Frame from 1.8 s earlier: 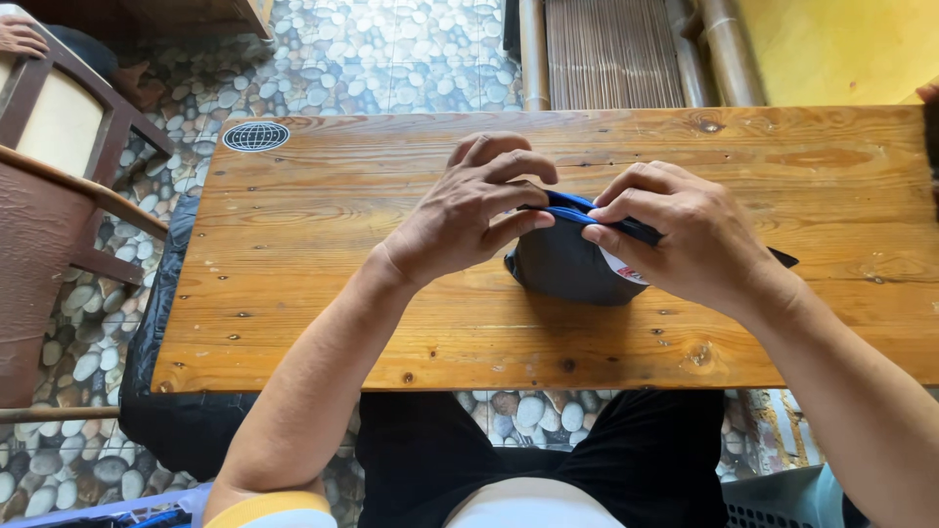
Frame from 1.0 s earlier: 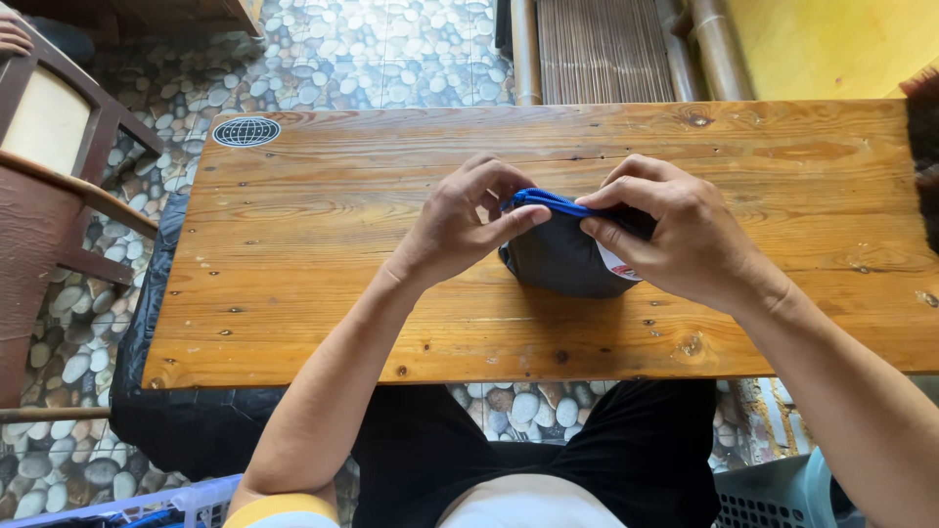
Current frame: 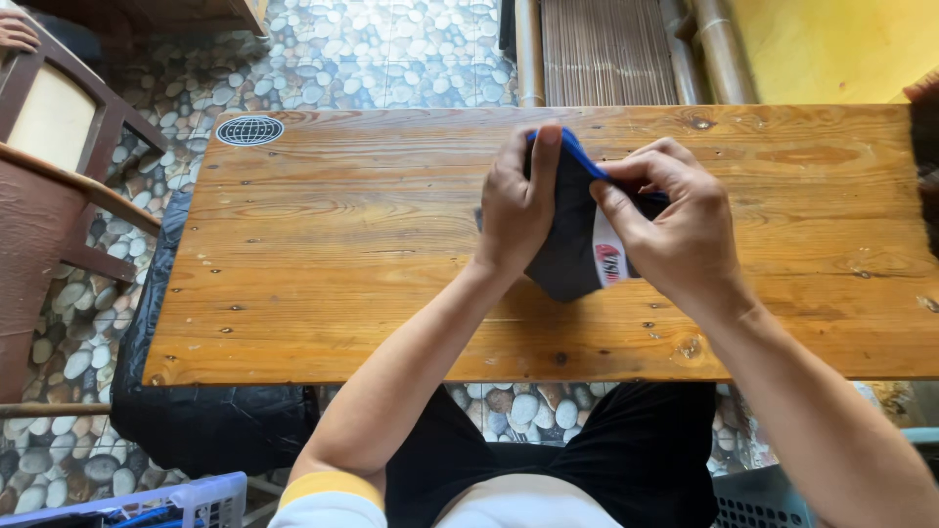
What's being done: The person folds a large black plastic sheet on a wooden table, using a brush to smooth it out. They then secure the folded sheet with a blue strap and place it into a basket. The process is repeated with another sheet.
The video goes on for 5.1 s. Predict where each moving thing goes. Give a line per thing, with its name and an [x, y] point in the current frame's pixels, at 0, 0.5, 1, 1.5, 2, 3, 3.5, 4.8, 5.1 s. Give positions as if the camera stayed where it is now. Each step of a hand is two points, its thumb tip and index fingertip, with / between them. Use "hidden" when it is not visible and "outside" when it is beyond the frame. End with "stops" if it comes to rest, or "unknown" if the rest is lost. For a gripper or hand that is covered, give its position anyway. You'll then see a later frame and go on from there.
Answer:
black pouch with blue zipper: [572, 227] [531, 217] [523, 221] [518, 220] [515, 215] [518, 208] [515, 207] [553, 223] [545, 230]
left hand: [549, 134]/[558, 145] [662, 143]/[589, 160] [643, 181]/[579, 179] [639, 185]/[586, 178] [624, 146]/[584, 178] [604, 104]/[577, 145] [580, 91]/[560, 142] [569, 194]/[538, 127] [558, 220]/[558, 166]
right hand: [600, 188]/[601, 177] [584, 204]/[590, 200] [627, 208]/[634, 182] [622, 160]/[616, 166] [620, 167]/[609, 158] [606, 197]/[604, 191] [571, 204]/[584, 194] [583, 193]/[581, 179] [568, 200]/[574, 187]

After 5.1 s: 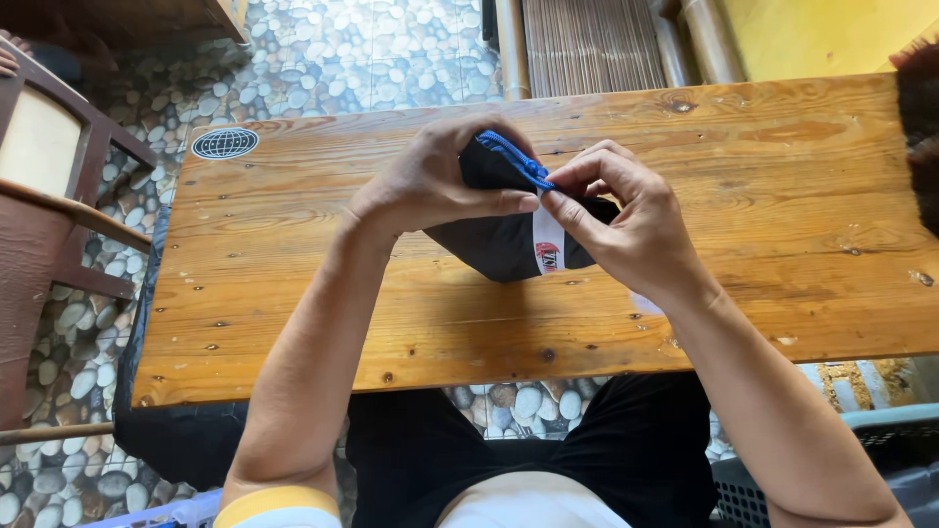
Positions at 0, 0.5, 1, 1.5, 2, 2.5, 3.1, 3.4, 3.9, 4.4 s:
right hand: [543, 195]/[548, 181] [544, 195]/[540, 143] [554, 200]/[563, 171] [545, 227]/[550, 182] [544, 215]/[573, 177] [536, 212]/[536, 194] [537, 190]/[546, 182] [534, 186]/[543, 181] [541, 192]/[530, 169] [567, 201]/[558, 175]

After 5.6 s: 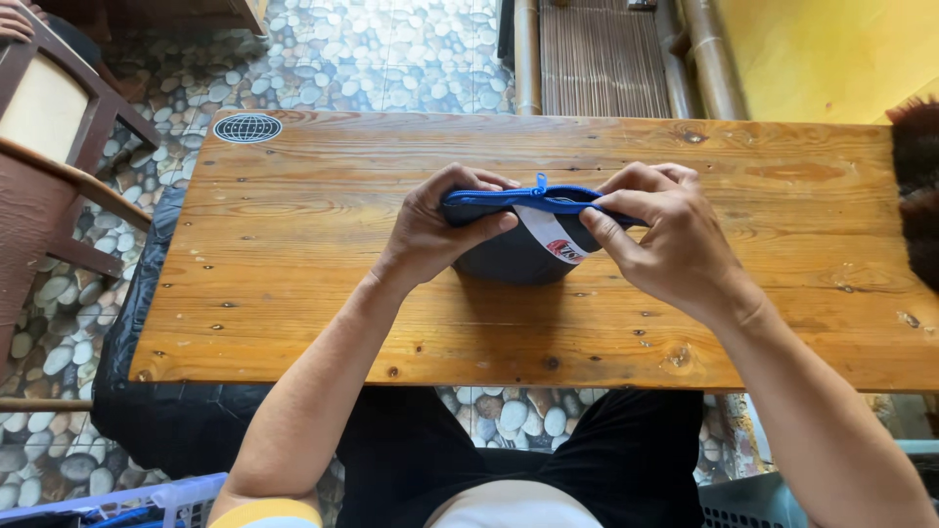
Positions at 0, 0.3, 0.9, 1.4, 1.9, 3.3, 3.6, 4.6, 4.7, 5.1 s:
black pouch with blue zipper: [528, 239] [524, 240] [526, 244] [521, 243] [511, 244] [510, 243] [513, 240] [536, 217] [559, 197] [621, 222]
left hand: [510, 222]/[488, 203] [507, 227]/[490, 192] [539, 224]/[535, 197] [534, 214]/[536, 188] [533, 213]/[539, 193] [528, 210]/[531, 185] [530, 211]/[530, 190] [522, 164]/[517, 123] [515, 170]/[500, 143] [614, 223]/[572, 164]
right hand: [587, 215]/[582, 208] [582, 210]/[590, 206] [575, 216]/[570, 194] [569, 211]/[571, 203] [539, 226]/[548, 194] [545, 186]/[559, 186] [591, 190]/[604, 195] [602, 198]/[607, 171] [637, 177]/[646, 163] [679, 237]/[680, 248]

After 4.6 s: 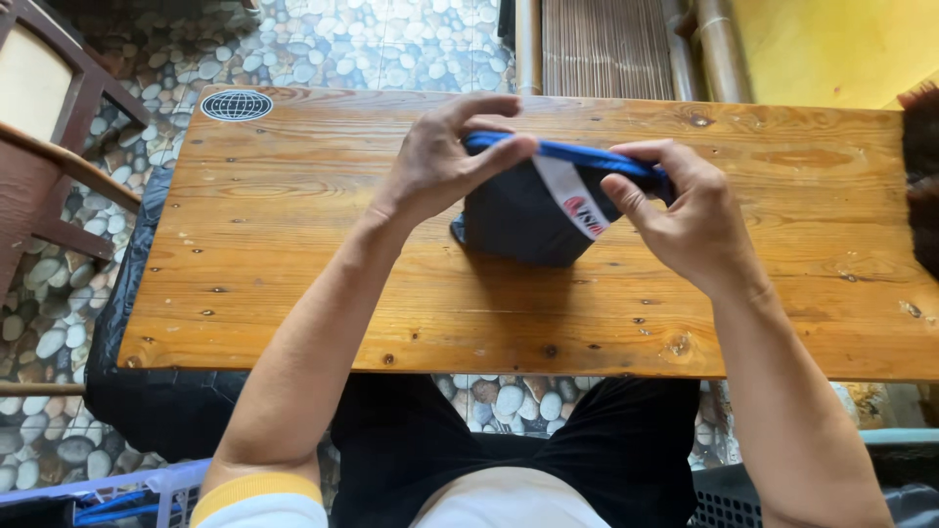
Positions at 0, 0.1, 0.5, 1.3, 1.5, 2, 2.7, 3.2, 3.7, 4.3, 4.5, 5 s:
black pouch with blue zipper: [540, 202] [563, 181] [626, 208] [631, 211] [628, 204] [631, 211] [633, 187] [600, 193] [602, 192] [605, 179] [595, 201] [662, 251]
feather duster with orange handle: [923, 188] [923, 188] [923, 188] [907, 217] [652, 249] [767, 209] [832, 147] [752, 221] [830, 197] [879, 214] stops
left hand: [526, 146]/[521, 102] [518, 152]/[502, 124] [619, 209]/[576, 147] [591, 190]/[551, 140] [564, 184]/[551, 161] [581, 178]/[562, 181] [574, 215]/[580, 162] [543, 206]/[577, 211] [530, 233]/[574, 210] [548, 162]/[543, 131] [552, 152]/[541, 164] [616, 215]/[605, 220]
right hand: [608, 183]/[615, 154] [646, 161]/[654, 146] [683, 224]/[685, 236] [894, 295]/[904, 282] [739, 345]/[732, 287] [782, 303]/[785, 306] [806, 230]/[784, 254] [770, 319]/[775, 291] [859, 277]/[878, 262] [706, 202]/[732, 161] [641, 193]/[645, 202] [714, 240]/[713, 247]

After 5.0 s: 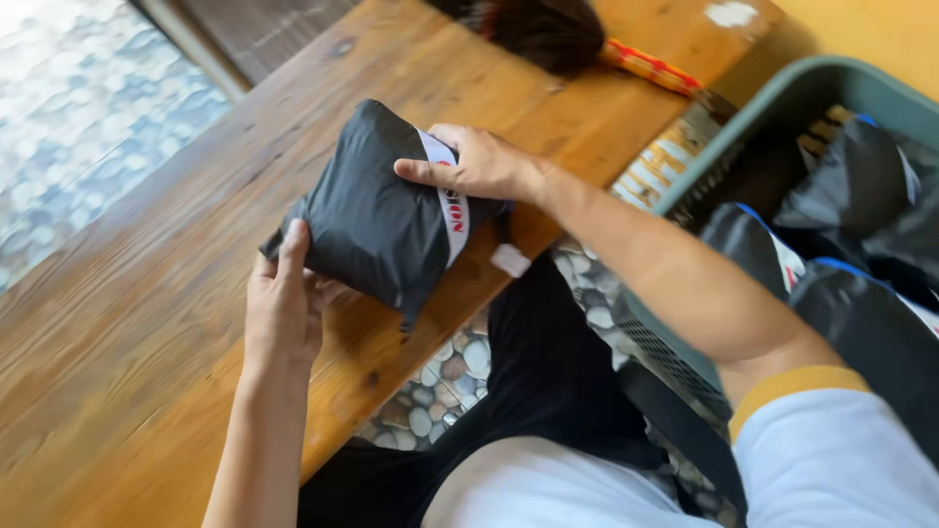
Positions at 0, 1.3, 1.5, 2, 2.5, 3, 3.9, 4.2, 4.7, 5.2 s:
black pouch with blue zipper: [384, 208] [810, 168] [784, 171] hidden hidden hidden hidden hidden hidden hidden
left hand: [302, 222]/[306, 230] [785, 276]/[771, 214] [753, 292]/[752, 233] [402, 350]/[386, 320] outside outside outside outside outside outside
right hand: [398, 172]/[426, 163] [834, 119]/[847, 99] [789, 106]/[806, 67] [447, 250]/[424, 216] outside outside outside outside outside outside/[257, 517]

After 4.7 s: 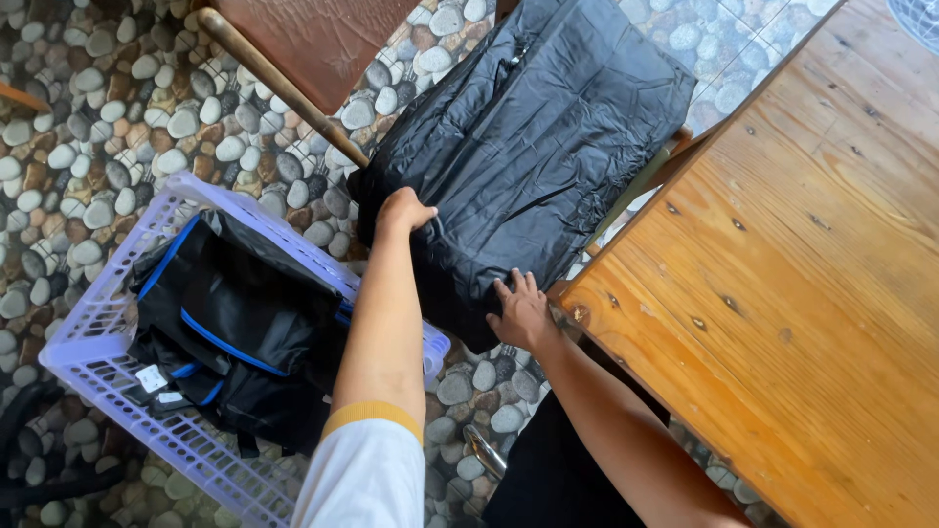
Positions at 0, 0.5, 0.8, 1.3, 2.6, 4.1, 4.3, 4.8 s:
feather duster with orange handle: hidden hidden hidden hidden hidden hidden outside [827, 327]
large black plastic sheet: [528, 147] [524, 143] [530, 138] [508, 117] outside outside outside outside
left hand: [435, 210]/[412, 198] [412, 169]/[395, 164] [432, 185]/[397, 164] [486, 265]/[452, 202] [664, 357]/[792, 361] outside outside outside
right hand: [488, 317]/[498, 281] [503, 256]/[529, 264] [497, 230]/[514, 236] [477, 194]/[488, 190] outside unknown

